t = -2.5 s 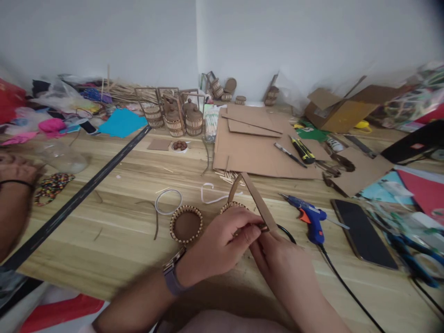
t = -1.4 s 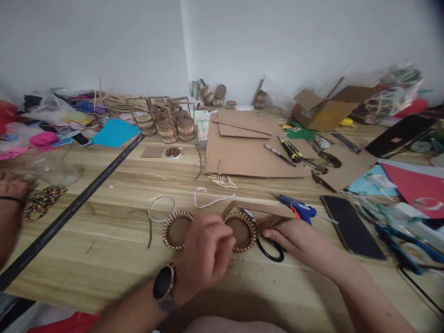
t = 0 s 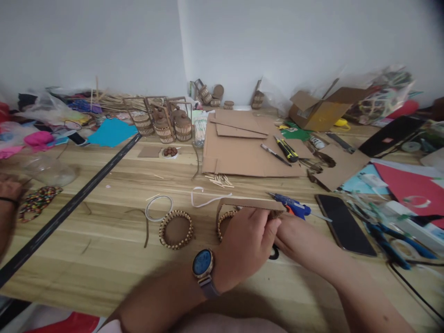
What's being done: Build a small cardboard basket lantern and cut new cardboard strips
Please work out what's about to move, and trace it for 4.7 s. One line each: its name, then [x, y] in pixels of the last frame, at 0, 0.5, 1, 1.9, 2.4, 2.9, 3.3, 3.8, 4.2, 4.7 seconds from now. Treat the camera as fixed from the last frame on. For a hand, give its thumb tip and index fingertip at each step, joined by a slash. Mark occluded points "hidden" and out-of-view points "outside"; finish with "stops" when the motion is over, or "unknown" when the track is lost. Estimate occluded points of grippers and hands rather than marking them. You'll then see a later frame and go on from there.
folded cardboard strip handle: [254, 203] [253, 203] [247, 201] [254, 200] [254, 202] [255, 203] [256, 201] [268, 205] [240, 204] [240, 203]
left hand: [276, 218]/[278, 215] [276, 219]/[277, 219] [275, 218]/[274, 219] [212, 219]/[217, 212] [218, 213]/[223, 210] [223, 211]/[224, 217] [215, 203]/[225, 201] [275, 187]/[255, 200] [289, 208]/[271, 221] [279, 206]/[272, 224]
right hand: [263, 223]/[262, 236] [259, 222]/[261, 234] [262, 224]/[260, 230] [262, 226]/[263, 234] [261, 225]/[261, 234] [263, 224]/[259, 231] [262, 222]/[255, 226] [262, 223]/[259, 230] stops

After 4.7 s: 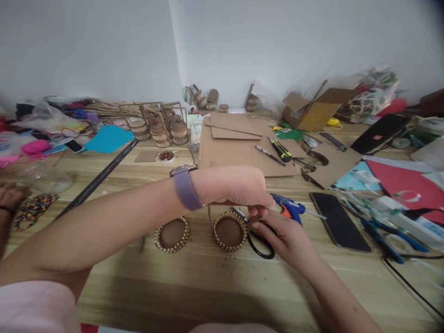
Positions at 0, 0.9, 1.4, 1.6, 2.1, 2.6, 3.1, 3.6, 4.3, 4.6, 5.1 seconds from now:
folded cardboard strip handle: [232, 203] [234, 200] [236, 201] [236, 201] [241, 202] [243, 202] [242, 203] [244, 204] [244, 202] [243, 202] [240, 200]
left hand: [268, 204]/[261, 222] [268, 208]/[267, 218] [272, 209]/[270, 216] [273, 209]/[272, 216] [277, 191]/[276, 217] [260, 214]/[272, 213] [263, 222]/[270, 212] [267, 214]/[271, 209] [228, 202]/[216, 209] [229, 200]/[207, 211] [227, 197]/[207, 206]
right hand: [254, 222]/[251, 227] [253, 222]/[249, 226] [254, 222]/[248, 223] [254, 222]/[247, 221] [255, 222]/[248, 223] [255, 221]/[252, 228] [254, 223]/[244, 219] [254, 222]/[249, 226] [254, 220]/[243, 222] [253, 219]/[250, 227] [253, 219]/[247, 225]

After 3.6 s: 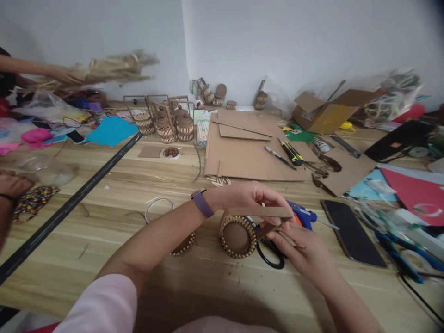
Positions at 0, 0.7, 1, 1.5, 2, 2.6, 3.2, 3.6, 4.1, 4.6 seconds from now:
left hand: [289, 228]/[293, 223] [249, 215]/[232, 219] [251, 213]/[223, 221] [248, 210]/[223, 216] [243, 214]/[224, 215] [238, 211]/[232, 210] [244, 221]/[228, 218] [237, 217]/[226, 218] [233, 217]/[230, 213] [267, 256]/[265, 254]

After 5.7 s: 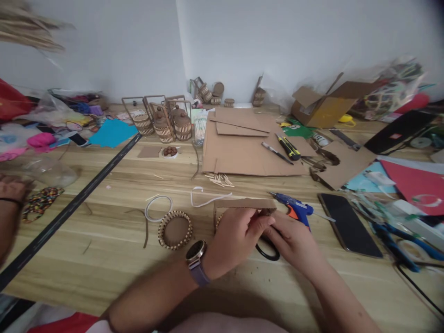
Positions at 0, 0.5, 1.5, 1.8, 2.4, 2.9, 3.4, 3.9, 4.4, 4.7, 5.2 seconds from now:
folded cardboard strip handle: [245, 203] [241, 201] [233, 199] [234, 200] [236, 201] [233, 200] stops
black scissors: [266, 247] [266, 247] [266, 247] [266, 247] [266, 247] [266, 247] [266, 247] [284, 247] [296, 276] [290, 274] [287, 273]
left hand: [271, 215]/[271, 214] [270, 215]/[274, 214] [266, 213]/[272, 211] [266, 214]/[272, 215] [267, 214]/[273, 212] [267, 212]/[270, 216] [265, 210]/[269, 210] [264, 208]/[267, 209] stops
right hand: [261, 223]/[255, 230] [259, 224]/[252, 226] [255, 224]/[246, 220] [255, 223]/[246, 223] [255, 223]/[246, 224] [268, 223]/[259, 216] [276, 242]/[269, 231] [277, 252]/[270, 229] [308, 268]/[264, 276] [295, 258]/[262, 273] [291, 258]/[258, 271]

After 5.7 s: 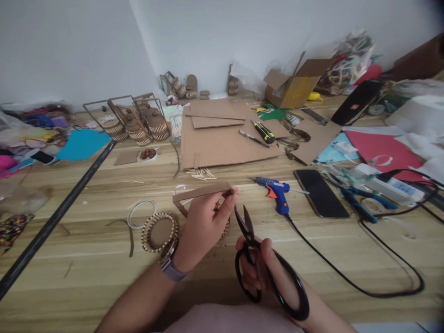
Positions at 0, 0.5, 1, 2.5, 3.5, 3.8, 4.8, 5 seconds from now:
black scissors: [257, 252] [259, 244] [260, 239] [255, 225] [253, 233] stops
right hand: [264, 236]/[239, 252] [263, 228]/[232, 245] [255, 212]/[225, 235] [253, 228]/[252, 220] [230, 202]/[222, 195] [231, 204]/[225, 204] [283, 201]/[288, 204] [283, 208]/[285, 207]

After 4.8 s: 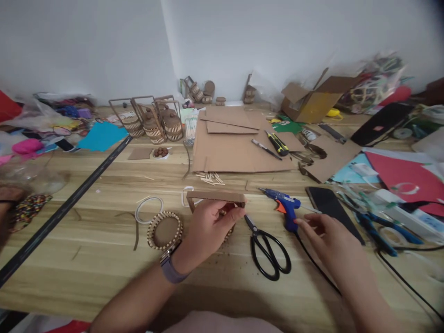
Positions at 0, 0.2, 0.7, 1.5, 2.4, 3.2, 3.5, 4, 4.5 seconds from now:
blue hot glue gun: [287, 203] [287, 203] [286, 202] [278, 201] [323, 247] [289, 237] [282, 231] [276, 228] [280, 231]
left hand: [245, 208]/[245, 208] [245, 209]/[246, 205] [245, 208]/[246, 208] [242, 208]/[245, 205] [241, 209]/[241, 207] [236, 205]/[239, 200] [235, 205]/[237, 198] [235, 206]/[237, 199] [237, 207]/[238, 203]
right hand: [294, 217]/[298, 221] [292, 224]/[294, 224] [289, 224]/[293, 221] [276, 211]/[286, 216] [307, 257]/[296, 259] [278, 246]/[265, 245] [278, 238]/[265, 242] [273, 234]/[263, 242] [277, 232]/[267, 246]

